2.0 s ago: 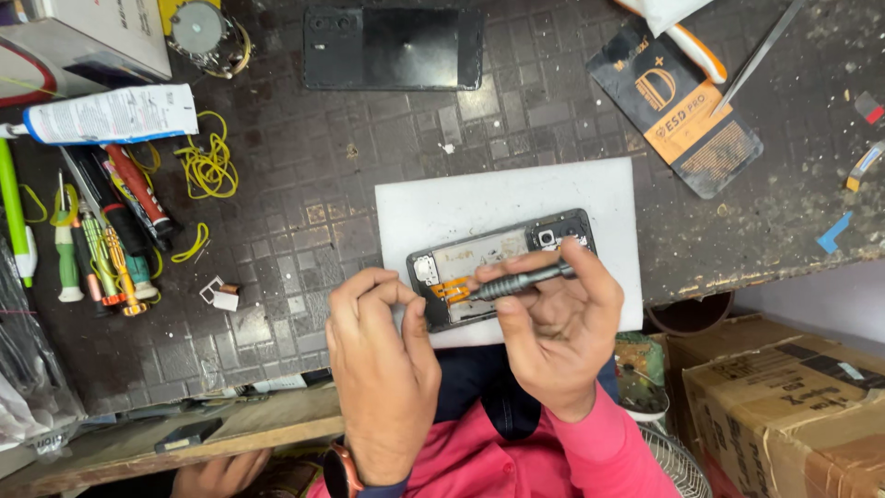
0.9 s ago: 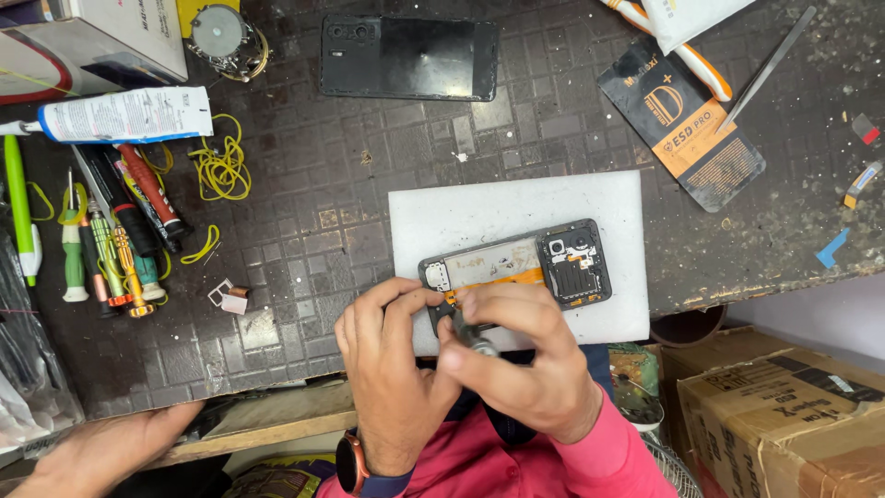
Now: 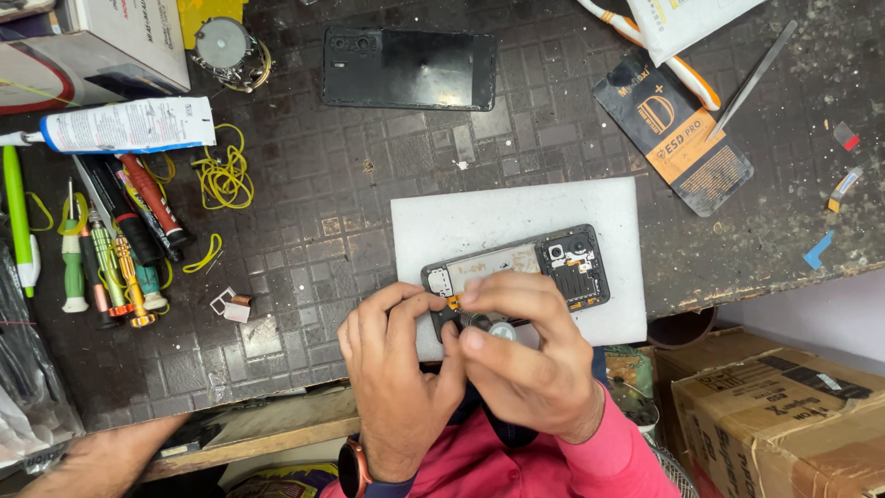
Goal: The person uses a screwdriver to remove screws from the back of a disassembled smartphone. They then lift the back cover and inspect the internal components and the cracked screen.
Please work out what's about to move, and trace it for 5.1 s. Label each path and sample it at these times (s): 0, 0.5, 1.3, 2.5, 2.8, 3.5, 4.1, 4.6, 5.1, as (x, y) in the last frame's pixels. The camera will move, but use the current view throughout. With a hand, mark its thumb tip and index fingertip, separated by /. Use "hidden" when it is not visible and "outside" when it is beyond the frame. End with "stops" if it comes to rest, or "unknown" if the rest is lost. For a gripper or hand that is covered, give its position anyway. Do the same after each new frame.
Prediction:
dark grey precision screwdriver: (487, 326) (522, 290) (571, 272) (491, 310) (466, 348) (453, 351) (456, 349) (446, 351) (462, 380)
opened smartphone with orange flex cable: (514, 281) (510, 281) (522, 279) (516, 284) (517, 285) (518, 282) (519, 280) (531, 283) (538, 278)
small flat black block: hidden (393, 327) hidden hidden hidden hidden hidden hidden (417, 329)
left hand: (450, 327)/(433, 299) (462, 323)/(444, 306) (473, 307)/(455, 294) (481, 339)/(413, 265) (456, 341)/(415, 267) (467, 335)/(415, 266) (470, 330)/(417, 269) (454, 323)/(426, 265) (438, 324)/(434, 262)
right hand: (461, 339)/(474, 335) (515, 301)/(561, 256) (566, 282)/(632, 221) (472, 321)/(520, 283) (440, 359)/(442, 360) (435, 367)/(424, 363) (446, 360)/(424, 356) (432, 372)/(416, 365) (447, 399)/(445, 398)

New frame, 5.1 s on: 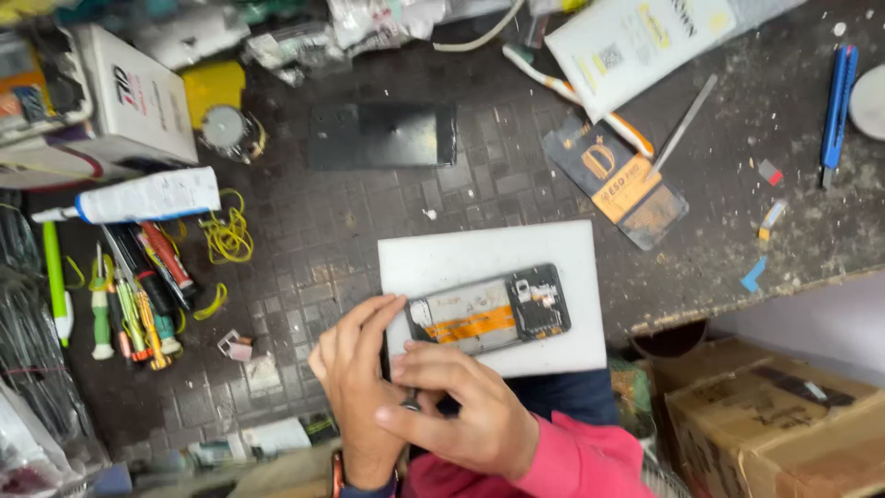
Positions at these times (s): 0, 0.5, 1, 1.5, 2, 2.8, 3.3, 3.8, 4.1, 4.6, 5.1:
dark grey precision screwdriver: (411, 401) (420, 355) (452, 354) hidden hidden (504, 304) (503, 305) (501, 305) (535, 303) (544, 284) (505, 274)
opened smartphone with orange flex cable: (487, 313) (479, 309) (516, 295) (550, 284) (553, 275) (552, 275) (552, 277) (551, 279) (549, 281) (466, 301) (424, 299)
white foam pad: (492, 302) (491, 296) (525, 285) (553, 277) (551, 269) (552, 268) (552, 268) (552, 268) (552, 268) (468, 287) (439, 291)
small flat black block: (383, 360) (378, 360) (402, 345) (425, 330) (449, 315) (451, 315) hidden hidden hidden hidden hidden
left hand: (403, 355)/(396, 302) (440, 361)/(391, 305) (466, 335)/(432, 286) (495, 323)/(467, 274) (493, 313)/(468, 268) (504, 316)/(469, 262) (511, 321)/(469, 262) (509, 326)/(469, 257) (518, 334)/(477, 262) (441, 357)/(393, 289) (429, 331)/(405, 294)
right hand: (402, 419)/(391, 416) (425, 371)/(416, 360) (443, 361)/(423, 357) (489, 343)/(484, 320) (488, 331)/(486, 315) (508, 329)/(505, 303) (512, 319)/(506, 300) (501, 317)/(510, 295) (536, 310)/(564, 270) (545, 288)/(595, 245) (507, 278)/(550, 228)

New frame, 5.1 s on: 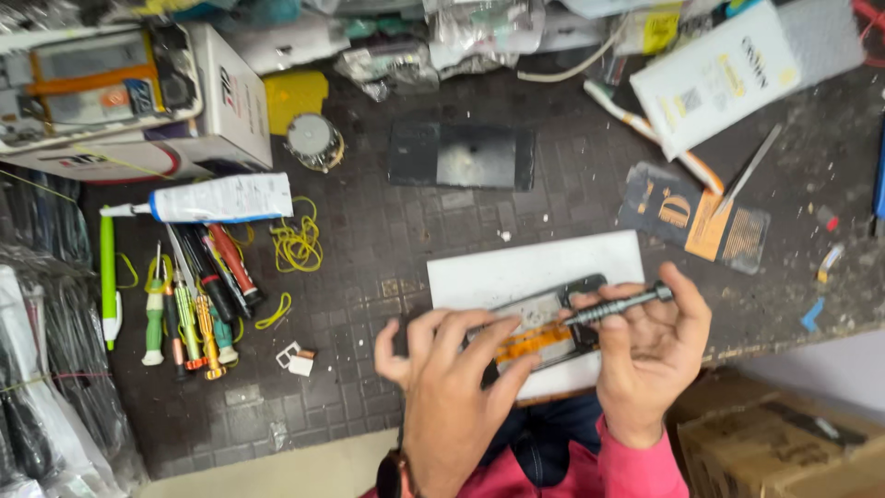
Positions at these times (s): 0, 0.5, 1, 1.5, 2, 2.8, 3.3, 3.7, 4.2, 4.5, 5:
dark grey precision screwdriver: (611, 306) (633, 295) (646, 295) (657, 320) (619, 314) (549, 303) (516, 325) (522, 324) (526, 323) (533, 324) (529, 317)
opened smartphone with orange flex cable: (532, 326) (549, 326) (549, 326) (554, 324) (564, 329) stops
left hand: (535, 360)/(513, 321) (531, 352)/(522, 324) (535, 385)/(480, 298) (515, 391)/(489, 306) (525, 394)/(482, 294) (521, 398)/(481, 304) (521, 396)/(484, 306) (521, 392)/(494, 306) stops
right hand: (613, 310)/(666, 265) (639, 304)/(685, 262) (626, 309)/(698, 257) (631, 326)/(719, 289) (598, 331)/(670, 282) (533, 314)/(576, 272) (507, 333)/(529, 327) (526, 323)/(543, 312) (530, 328)/(551, 316) (531, 328)/(558, 311) (533, 330)/(555, 307)

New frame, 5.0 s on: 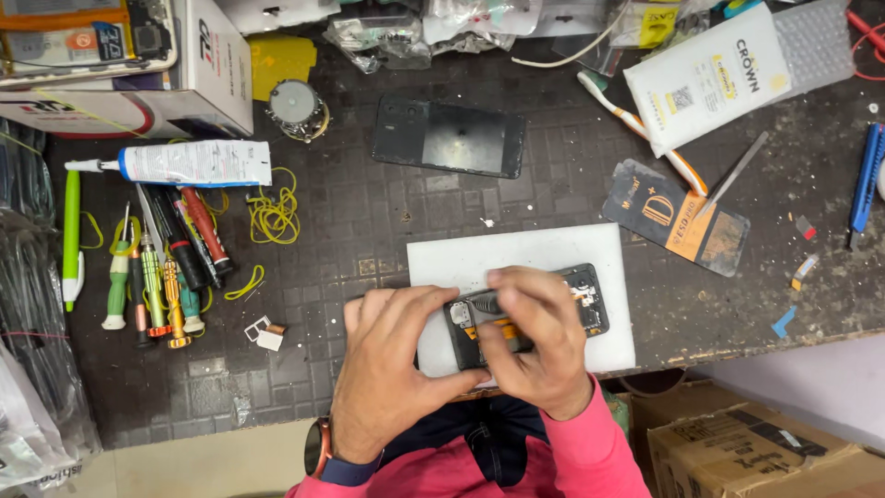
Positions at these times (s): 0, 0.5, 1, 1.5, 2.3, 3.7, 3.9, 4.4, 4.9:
dark grey precision screwdriver: (487, 302) (490, 302) (488, 309) (489, 305) (492, 307) (558, 295) (559, 293) (556, 293) (552, 303)
small flat black block: hidden hidden hidden hidden hidden hidden (408, 278) (400, 290) (383, 288)
left hand: (483, 378)/(450, 294) (480, 377)/(453, 295) (482, 380)/(452, 297) (481, 378)/(448, 299) (483, 381)/(449, 296) (498, 322)/(491, 322) (507, 328)/(492, 320) (500, 323)/(490, 305) (465, 332)/(488, 317)
right hand: (493, 317)/(509, 289) (506, 302)/(511, 274) (486, 316)/(508, 289) (514, 310)/(511, 282) (488, 307)/(512, 282) (557, 297)/(605, 260) (559, 298)/(603, 260) (557, 297)/(599, 259) (537, 310)/(591, 279)

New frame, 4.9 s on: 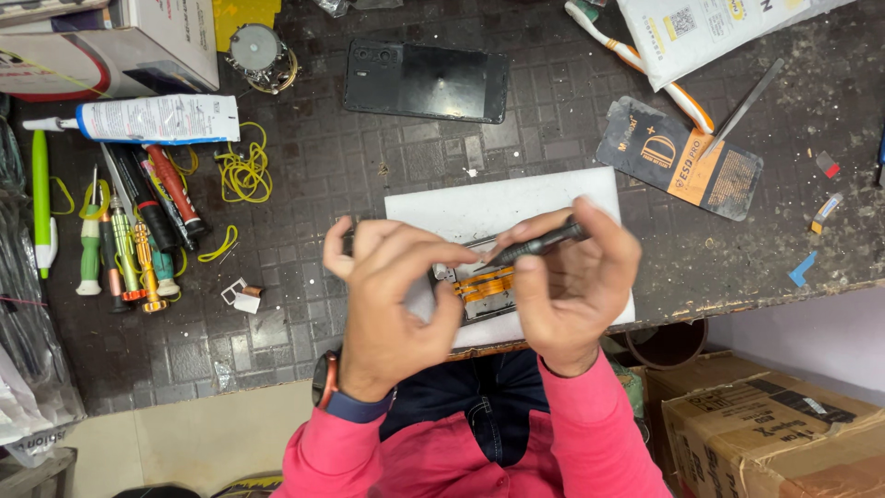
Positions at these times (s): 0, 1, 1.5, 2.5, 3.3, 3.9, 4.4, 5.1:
dark grey precision screwdriver: (534, 245) (463, 277) (460, 277) (462, 271) hidden hidden hidden hidden
small flat black block: (351, 239) (355, 300) (353, 299) (385, 312) stops
left hand: (444, 285)/(466, 267) (411, 288)/(410, 268) stops
right hand: (520, 257)/(574, 212) (451, 287)/(473, 250) (452, 293)/(475, 251) (440, 292)/(435, 266) (467, 288)/(444, 264) (441, 289)/(431, 274) (456, 303)/(442, 290) (463, 291)/(436, 271)

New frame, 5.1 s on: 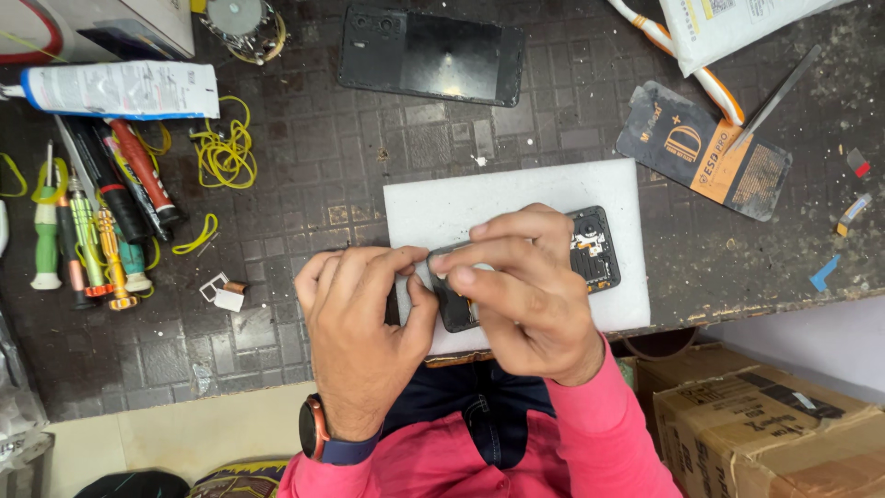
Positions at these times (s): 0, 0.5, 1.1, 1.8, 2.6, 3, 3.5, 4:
dark grey precision screwdriver: hidden hidden (484, 271) (460, 284) (460, 280) (471, 278) (518, 247) (539, 244)
left hand: (416, 277)/(417, 254) (418, 277)/(419, 254) (419, 280)/(417, 256) (419, 280)/(417, 254) (417, 281)/(419, 255) (416, 281)/(417, 255) (441, 290)/(432, 279) (442, 289)/(428, 290)
right hand: (479, 288)/(455, 268) (450, 305)/(462, 275) (460, 309)/(466, 279) (448, 308)/(462, 281) (492, 288)/(472, 262) (474, 288)/(491, 250) (514, 255)/(555, 207) (532, 255)/(583, 206)

